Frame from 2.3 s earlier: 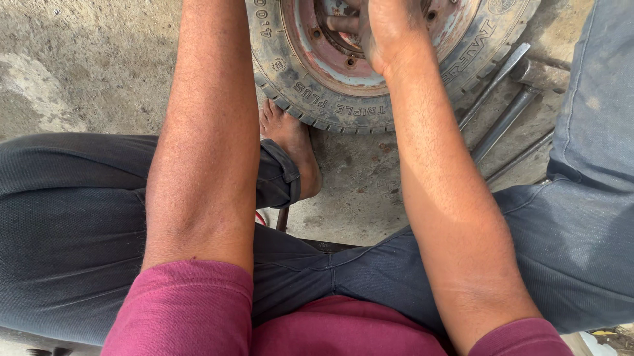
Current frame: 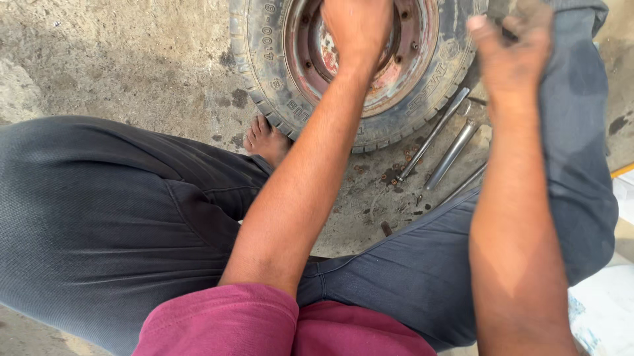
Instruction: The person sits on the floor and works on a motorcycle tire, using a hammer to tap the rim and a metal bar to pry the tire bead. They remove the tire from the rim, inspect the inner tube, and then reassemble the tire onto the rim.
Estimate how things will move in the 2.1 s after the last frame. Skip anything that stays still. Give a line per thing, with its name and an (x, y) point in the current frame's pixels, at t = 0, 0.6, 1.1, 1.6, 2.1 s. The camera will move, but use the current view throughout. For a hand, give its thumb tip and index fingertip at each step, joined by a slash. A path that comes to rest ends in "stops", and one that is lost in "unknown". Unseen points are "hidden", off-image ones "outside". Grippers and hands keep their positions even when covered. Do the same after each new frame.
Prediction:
worn tire with rusty rim: (357, 35) (355, 31) (365, 38) (370, 39) outside
right hand: (465, 32)/(529, 3) (420, 25)/outside (431, 24)/outside (442, 37)/outside (369, 59)/(392, 12)

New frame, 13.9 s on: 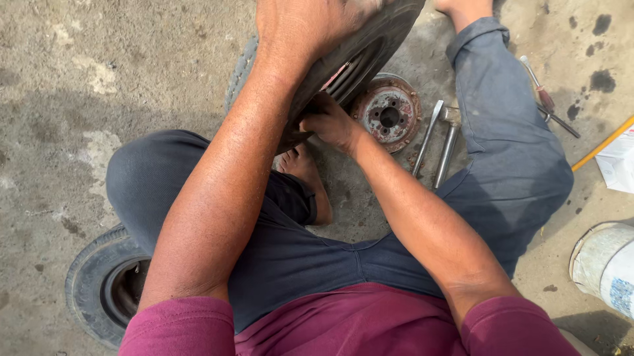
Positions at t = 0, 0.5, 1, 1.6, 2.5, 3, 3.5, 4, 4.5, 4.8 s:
worn tire with rusty rim: (332, 59) (326, 78) (253, 68) (236, 96) (227, 102) (231, 103) (232, 102) (227, 103) (229, 102) (236, 97)
right hand: (305, 125)/(292, 117) (344, 95)/(324, 76) (312, 134)/(317, 118) (344, 136)/(346, 121) (341, 139)/(342, 123) (340, 141)/(341, 125) (340, 140)/(341, 125) (342, 138)/(343, 124) stops

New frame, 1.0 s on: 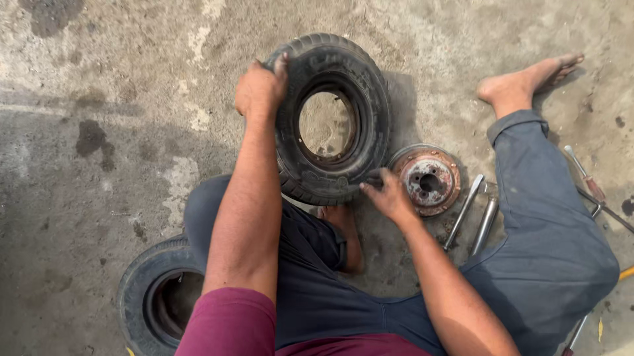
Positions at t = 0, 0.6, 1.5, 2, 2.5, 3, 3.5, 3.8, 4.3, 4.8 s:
worn tire with rusty rim: (327, 121) (309, 140) (301, 142) (303, 144) (304, 144) (300, 143) (302, 143) (309, 141) stops
left hand: (283, 55)/(260, 71) (278, 133)/(242, 90) (271, 127)/(241, 85) (279, 115)/(262, 84) (284, 114)/(262, 81) (266, 129)/(246, 83) (267, 139)/(241, 86) (277, 148)/(251, 93) (286, 160)/(275, 114) (310, 173)/(310, 169)
right hand: (363, 184)/(371, 172) (391, 192)/(396, 179) (387, 194)/(391, 180) (385, 195)/(390, 182) (386, 195)/(390, 182) (388, 193)/(393, 181) (390, 193)/(396, 180) (391, 192)/(396, 180) (390, 189)/(396, 178) (389, 186)/(395, 176)

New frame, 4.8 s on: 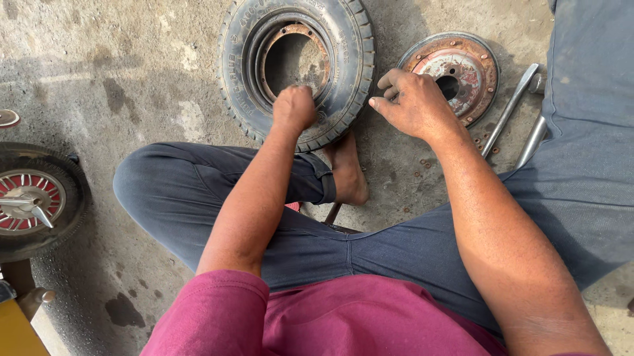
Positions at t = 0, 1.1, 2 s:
left hand: (303, 105)/(304, 99) (364, 80)/(328, 70) (352, 10)/(313, 32)

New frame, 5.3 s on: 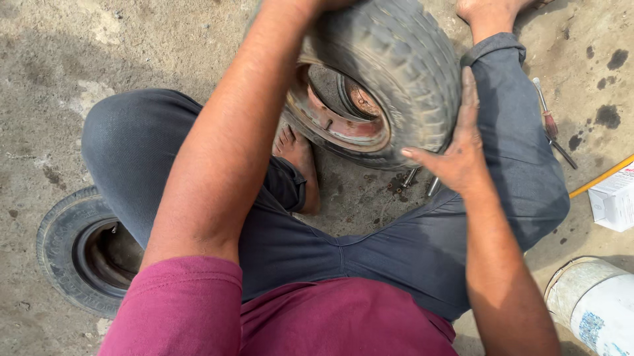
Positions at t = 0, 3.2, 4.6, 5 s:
worn tire with rusty rim: (357, 79) (415, 103) (486, 54) (486, 54)
left hand: (373, 18)/(354, 10) (317, 75)/(309, 92) (342, 11)/(333, 10) (395, 42)/(374, 28)

